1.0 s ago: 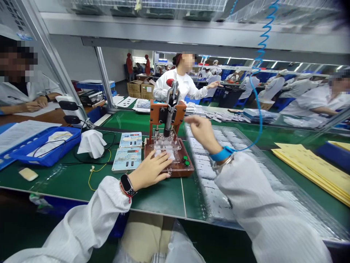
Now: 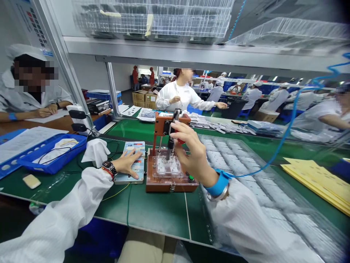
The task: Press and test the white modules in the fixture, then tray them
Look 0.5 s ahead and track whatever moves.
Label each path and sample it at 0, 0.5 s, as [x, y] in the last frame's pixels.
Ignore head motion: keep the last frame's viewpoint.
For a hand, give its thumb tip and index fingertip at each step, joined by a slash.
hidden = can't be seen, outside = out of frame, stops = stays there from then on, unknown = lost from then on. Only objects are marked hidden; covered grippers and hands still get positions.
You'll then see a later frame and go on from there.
left hand: [140, 178]/[143, 153] [134, 175]/[135, 150]
right hand: [179, 141]/[168, 136] [231, 180]/[228, 168]

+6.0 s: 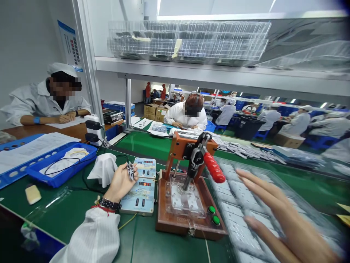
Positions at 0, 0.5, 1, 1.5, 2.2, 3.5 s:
red-handled press lever: [214, 167] [231, 133] [202, 118] stops
white circuit module: [176, 199] [176, 199] [176, 199] [176, 199] [178, 200] [232, 246]
white circuit module: [192, 202] [192, 202] [192, 202] [194, 205] hidden [248, 257]
stack of white circuit modules: [131, 171] [133, 169] [139, 175] [144, 178] [134, 169] [143, 171]
left hand: [129, 164]/[135, 164] [137, 164]/[135, 164] [147, 180]/[144, 174] [151, 182]/[149, 178] [131, 163]/[136, 161] [140, 173]/[141, 157]
right hand: [239, 211]/[230, 178] [230, 133]/[224, 119] [228, 149]/[231, 148] [192, 210]/[184, 197] [177, 207]/[171, 195] [212, 243]/[211, 221]

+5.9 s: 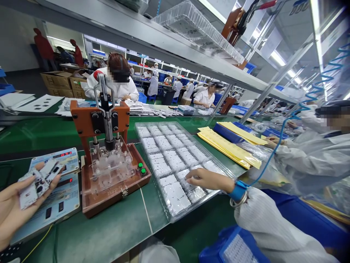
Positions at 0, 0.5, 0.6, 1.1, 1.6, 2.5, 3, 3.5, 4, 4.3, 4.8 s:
stack of white circuit modules: hidden hidden hidden [52, 208] [115, 232] [116, 237] [107, 238] [106, 242] [101, 258] [104, 251] [98, 249]
white circuit module: hidden hidden hidden hidden [124, 208] [128, 217] [121, 169] stops
white circuit module: hidden hidden hidden hidden hidden hidden hidden hidden [117, 224] [116, 235] [110, 181]
right hand: [187, 180]/[186, 181] [183, 178]/[189, 177] [187, 179]/[188, 178] [191, 181]/[184, 178] [125, 208]/[125, 193] [130, 239]/[121, 202] [121, 175]/[112, 165] [124, 199]/[117, 189] [117, 219]/[111, 192] [123, 250]/[107, 212] [113, 192]/[107, 170]

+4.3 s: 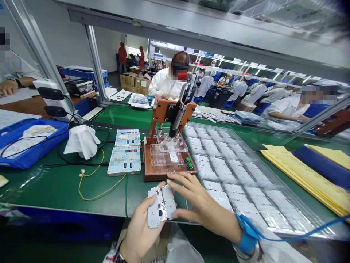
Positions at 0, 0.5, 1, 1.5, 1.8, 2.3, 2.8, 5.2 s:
red-handled press lever: [182, 75] [182, 75] [182, 75] [182, 75] [182, 75] [181, 74] [191, 121] [191, 119]
stack of white circuit modules: [156, 207] [152, 204] [151, 200] [147, 203] [131, 197] hidden hidden hidden
white circuit module: [169, 201] [168, 160] [160, 155] stops
left hand: [159, 194]/[163, 181] [152, 192]/[157, 178] [154, 191]/[156, 179] [152, 192]/[152, 183] [141, 185]/[142, 181] [135, 164]/[134, 140] [130, 167]/[133, 141] unknown
right hand: [173, 215]/[165, 181] [168, 170]/[164, 151] [161, 160]/[157, 150] [160, 159]/[155, 148] [160, 165]/[154, 155] [181, 60]/[176, 70] [196, 125]/[186, 124] [253, 198]/[245, 193]

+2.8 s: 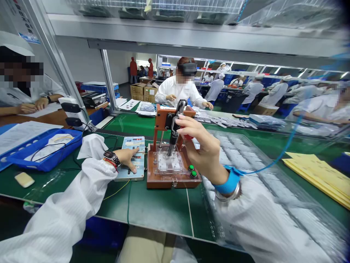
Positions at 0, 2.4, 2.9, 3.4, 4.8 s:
right hand: [188, 134]/[177, 134] [268, 216]/[258, 209] [272, 215]/[260, 209] [273, 216]/[260, 210] unknown

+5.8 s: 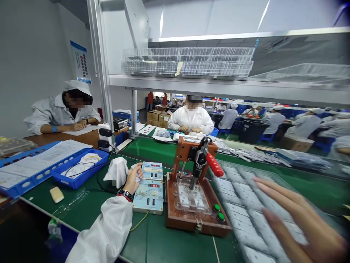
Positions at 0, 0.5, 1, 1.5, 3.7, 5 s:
red-handled press lever: [214, 164] [215, 158] [203, 124] stops
white circuit module: [199, 202] [199, 202] [199, 202] [201, 200] outside outside
white circuit module: [184, 197] [184, 197] [184, 197] [184, 197] outside hidden
right hand: [251, 210]/[241, 182] [220, 164]/[214, 156] [211, 133]/[211, 137] [199, 209]/[192, 199] outside outside

